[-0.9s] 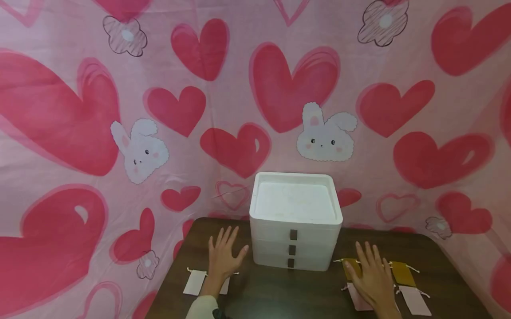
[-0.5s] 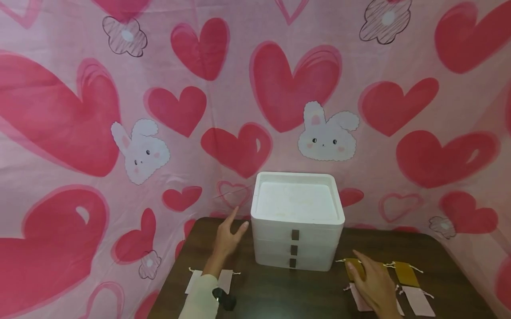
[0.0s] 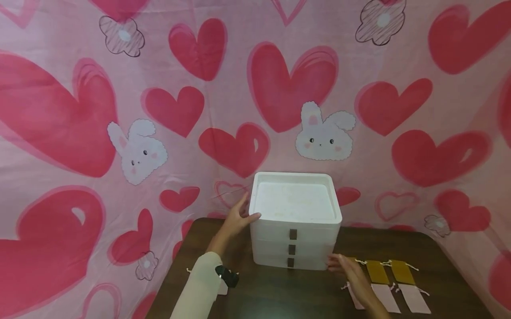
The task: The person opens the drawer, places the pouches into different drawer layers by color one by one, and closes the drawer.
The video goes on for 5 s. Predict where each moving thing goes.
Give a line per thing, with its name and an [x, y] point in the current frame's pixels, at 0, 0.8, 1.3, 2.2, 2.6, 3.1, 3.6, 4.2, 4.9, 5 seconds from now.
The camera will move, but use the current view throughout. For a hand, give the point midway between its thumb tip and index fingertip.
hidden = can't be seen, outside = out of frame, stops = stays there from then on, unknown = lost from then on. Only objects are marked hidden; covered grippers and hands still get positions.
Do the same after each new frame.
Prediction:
white plastic drawer with brown tab: [293, 232] [293, 232] [293, 233] [294, 232] [295, 236] [295, 241] [295, 248] [296, 253] stops
right hand: [335, 258] [297, 242] [290, 242] [284, 242] [285, 247] [284, 256] [285, 266] [287, 279] [290, 283] [290, 284]

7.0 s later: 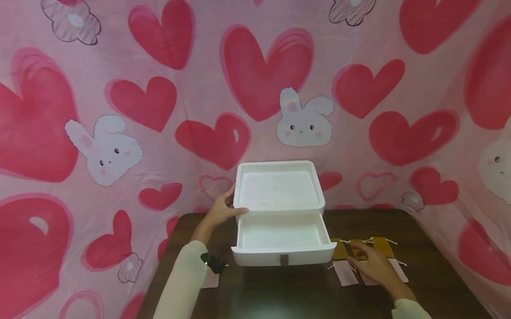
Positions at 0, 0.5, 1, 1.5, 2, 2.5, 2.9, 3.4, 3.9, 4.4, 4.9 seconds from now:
mustard yellow drawstring pouch: [339, 250] [339, 250] [338, 249] [338, 249] [337, 248] [335, 243] [336, 236] [343, 227] [348, 216] [347, 207] [329, 206]
right hand: [350, 254] [342, 248] [336, 251] [337, 251] [340, 254] [342, 253] [344, 245] [351, 235] [357, 225] [355, 216] [338, 214]

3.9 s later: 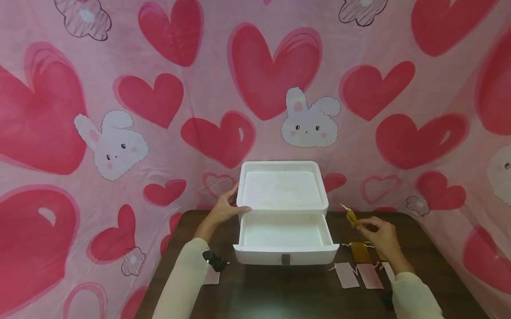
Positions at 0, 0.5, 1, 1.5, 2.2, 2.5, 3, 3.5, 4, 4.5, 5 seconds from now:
mustard yellow drawstring pouch: [352, 218] [351, 209] [333, 208] [316, 209] [292, 223] [288, 226] [284, 238] stops
right hand: [360, 227] [359, 218] [341, 215] [323, 218] [299, 230] [296, 233] [295, 229] [298, 226] [333, 219] [360, 223] [367, 234]

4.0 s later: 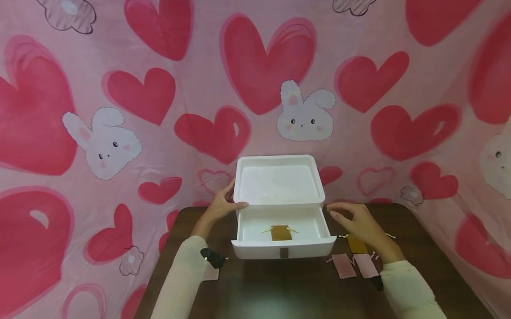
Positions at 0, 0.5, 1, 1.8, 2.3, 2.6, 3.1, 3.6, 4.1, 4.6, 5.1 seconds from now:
mustard yellow drawstring pouch: [357, 245] [357, 245] [357, 245] [356, 242] [355, 241] [354, 242] [354, 242] [353, 243] [354, 242] [357, 236] [359, 222]
right hand: [330, 212] [357, 216] [364, 226] [362, 241] [357, 244] [357, 245] [356, 247] [358, 249] [359, 249] [363, 242] [366, 226]

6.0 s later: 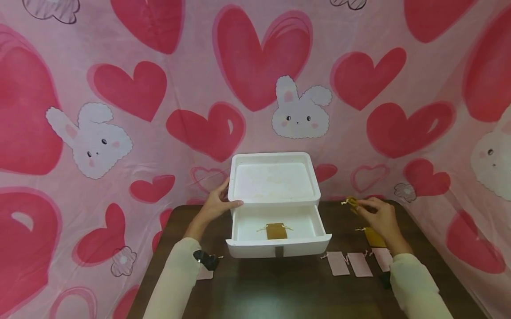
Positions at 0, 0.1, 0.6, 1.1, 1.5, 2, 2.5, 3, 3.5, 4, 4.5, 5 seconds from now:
mustard yellow drawstring pouch: [353, 204] [352, 202] [339, 200] [314, 205] [304, 211] [297, 215] [298, 213] [299, 227] stops
right hand: [360, 207] [359, 205] [344, 203] [319, 209] [308, 216] [301, 219] [302, 217] [306, 214] [311, 211] [328, 210] [351, 213] [367, 216]

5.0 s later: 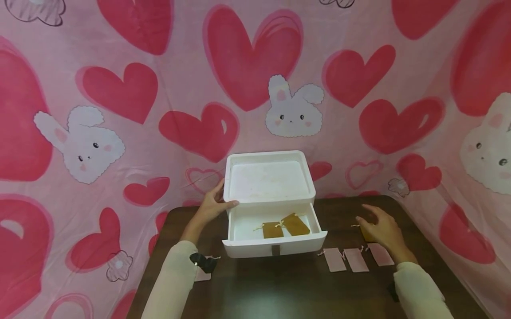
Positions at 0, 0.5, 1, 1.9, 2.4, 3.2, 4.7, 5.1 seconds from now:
mustard yellow drawstring pouch: [368, 233] [368, 233] [368, 230] [364, 227] [362, 226] [363, 225] [357, 196] [350, 193]
right hand: [362, 212] [373, 218] [374, 226] [370, 230] [369, 233] [372, 232] [367, 202] [359, 198]

